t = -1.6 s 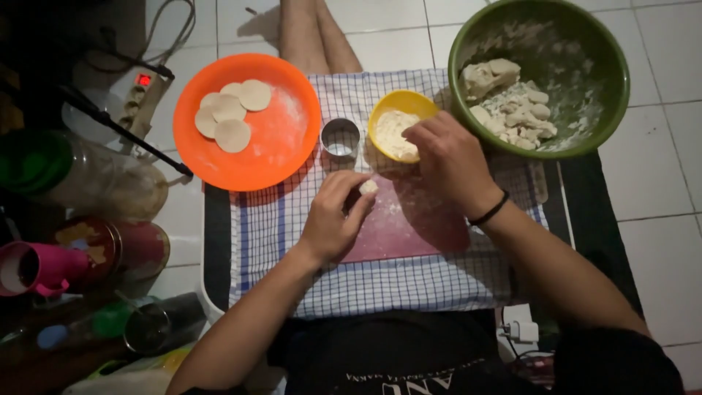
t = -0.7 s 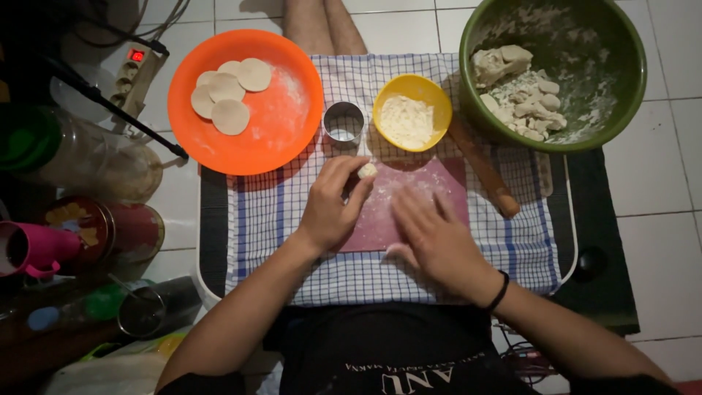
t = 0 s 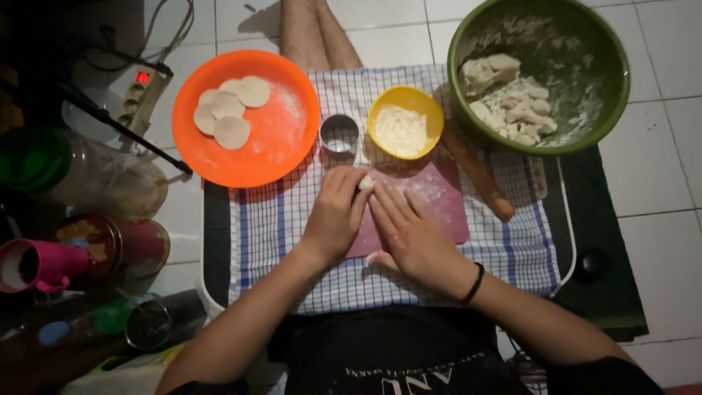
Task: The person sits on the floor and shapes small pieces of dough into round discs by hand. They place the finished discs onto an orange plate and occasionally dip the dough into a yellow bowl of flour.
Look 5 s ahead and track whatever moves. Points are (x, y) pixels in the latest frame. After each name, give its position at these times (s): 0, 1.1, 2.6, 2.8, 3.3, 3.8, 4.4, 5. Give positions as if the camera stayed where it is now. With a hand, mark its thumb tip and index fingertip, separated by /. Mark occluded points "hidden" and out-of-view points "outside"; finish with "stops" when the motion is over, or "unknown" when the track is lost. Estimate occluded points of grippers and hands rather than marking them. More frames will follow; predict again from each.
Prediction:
small piece of dough: (366, 183) (364, 183) (394, 200) (373, 177) (380, 189) (386, 192) (376, 200) (378, 205)
yellow bowl of flour: (405, 123) (405, 123) (405, 123) (405, 123) (405, 123) (405, 123) (401, 119) (390, 115)
left hand: (373, 188)/(369, 172) (371, 189)/(366, 171) (401, 215)/(393, 190) (379, 188)/(371, 163) (388, 205)/(379, 179) (362, 181)/(355, 160) (388, 165)/(383, 151) (374, 154)/(368, 143)
right hand: (364, 265)/(369, 199) (382, 254)/(393, 202) (393, 177)/(393, 196) (392, 176)/(379, 165) (395, 166)/(383, 195) (382, 191)/(368, 191) (376, 215)/(361, 202) (379, 206)/(361, 204)

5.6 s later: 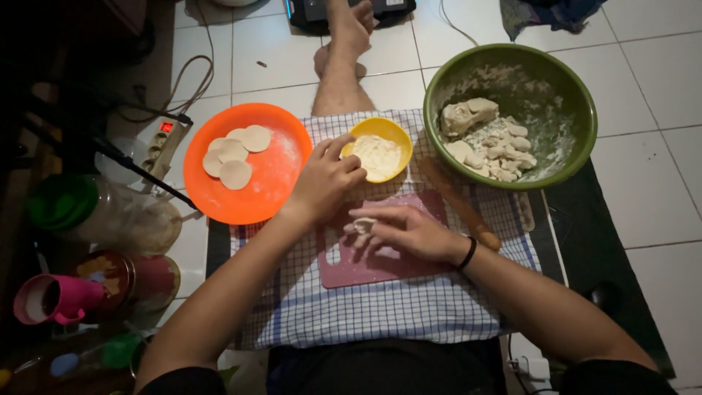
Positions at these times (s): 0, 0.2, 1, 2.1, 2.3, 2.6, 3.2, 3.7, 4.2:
small piece of dough: (363, 225) (365, 231) (375, 233) (378, 227) (379, 228) (382, 232) (373, 227) (374, 236) (374, 235)
left hand: (365, 183)/(358, 174) (363, 174)/(363, 172) (361, 206)/(373, 206) (362, 200)/(373, 200) (362, 200)/(373, 202) (364, 201)/(373, 202) (359, 193)/(371, 191) stops
right hand: (373, 227)/(349, 212) (375, 221)/(352, 219) (373, 240)/(359, 234) (371, 231)/(356, 222) (371, 234)/(358, 228) (370, 233)/(368, 242) (379, 211)/(351, 218) (378, 234)/(365, 227) (376, 238)/(364, 227)

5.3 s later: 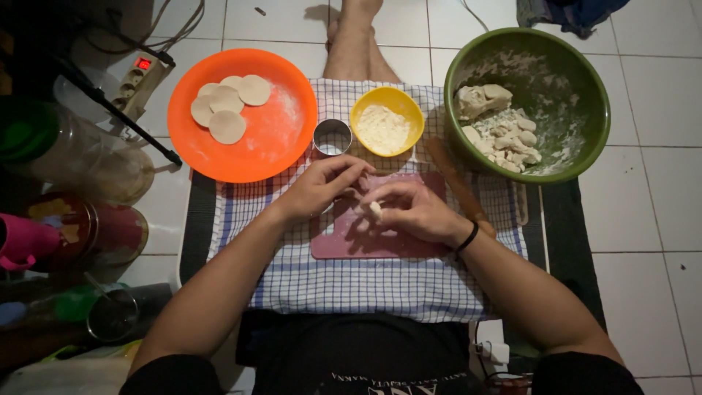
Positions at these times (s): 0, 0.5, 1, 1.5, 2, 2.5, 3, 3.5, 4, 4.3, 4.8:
small piece of dough: (375, 208) (377, 204) (374, 200) (389, 194) (385, 201) (378, 201) hidden hidden hidden hidden (385, 207)
left hand: (359, 162)/(373, 164) (358, 164)/(370, 167) (359, 161)/(372, 164) (360, 164)/(373, 168) (357, 163)/(370, 166) (393, 216)/(381, 174) (387, 201)/(389, 191) (391, 200)/(387, 193) (391, 200)/(385, 195) (387, 199)/(386, 197) (386, 200)/(390, 187)
right hand: (377, 215)/(364, 197) (374, 205)/(365, 208) (374, 202)/(356, 190) (384, 184)/(374, 202) (390, 173)/(367, 195) (383, 177)/(366, 179) (384, 187)/(363, 180) (395, 175)/(360, 181) stops

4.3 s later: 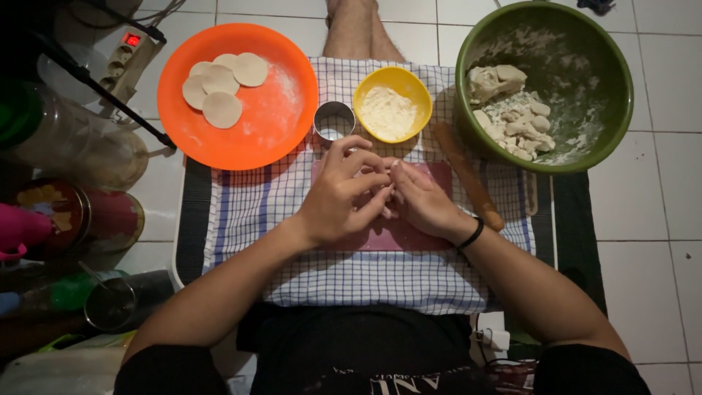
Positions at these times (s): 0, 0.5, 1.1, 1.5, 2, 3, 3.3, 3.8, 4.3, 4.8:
small piece of dough: hidden (387, 197) (385, 189) (384, 191) (374, 194) hidden hidden (380, 175) (401, 166) (389, 193)
left hand: (390, 189)/(388, 186) (388, 190)/(392, 176) (381, 192)/(381, 187) (379, 192)/(383, 187) (377, 195)/(386, 182) (371, 171)/(367, 165) (366, 165)/(365, 159) (368, 167)/(369, 158) (364, 166)/(370, 154) (367, 169)/(372, 161)
right hand: (395, 163)/(366, 167) (397, 161)/(365, 166) (398, 159)/(368, 161) (396, 160)/(366, 161) (399, 161)/(367, 156) (400, 168)/(385, 158) (398, 178)/(376, 176) (389, 178)/(379, 174) (393, 176)/(391, 145) (378, 191)/(370, 196)

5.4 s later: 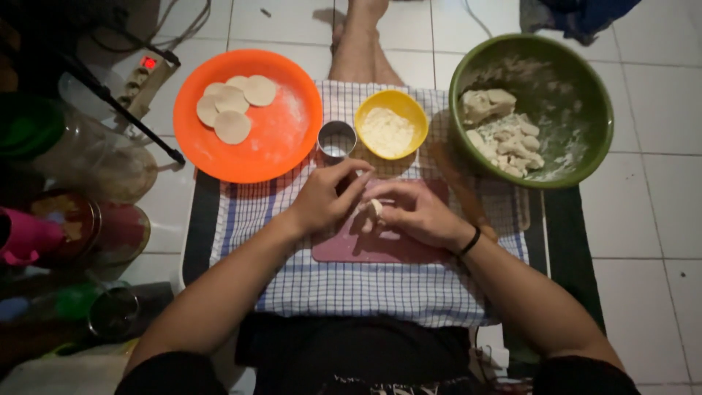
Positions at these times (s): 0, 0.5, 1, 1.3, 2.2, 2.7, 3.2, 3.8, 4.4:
small piece of dough: (376, 210) (376, 211) (382, 210) (383, 204) (387, 201) (374, 203) (377, 208) (385, 207) (378, 196)
right hand: (377, 211)/(362, 191) (375, 220)/(359, 202) (369, 215)/(358, 200) (369, 207)/(363, 209) (378, 198)/(371, 206) (384, 194)/(357, 186) (378, 219)/(366, 200) (377, 207)/(369, 213) (377, 205)/(361, 173)

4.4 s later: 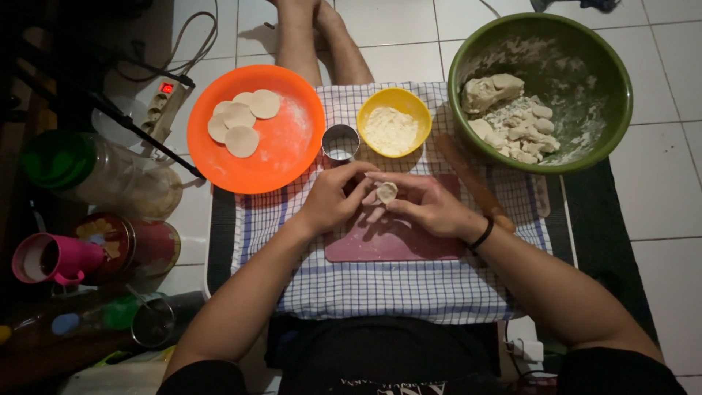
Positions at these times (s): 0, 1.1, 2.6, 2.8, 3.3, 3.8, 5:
small piece of dough: (386, 193) (391, 195) (384, 195) (384, 198) (388, 201) (382, 191) (365, 175)
left hand: (372, 180)/(381, 169) (373, 178)/(379, 171) (374, 182)/(383, 171) (378, 181)/(382, 173) (376, 182)/(380, 175) (372, 179)/(380, 170) (368, 179)/(370, 178)
right hand: (385, 203)/(366, 172) (384, 191)/(380, 209) (387, 202)/(369, 165) (386, 206)/(372, 183) (382, 203)/(370, 196) (388, 207)/(371, 172) (385, 217)/(383, 214)

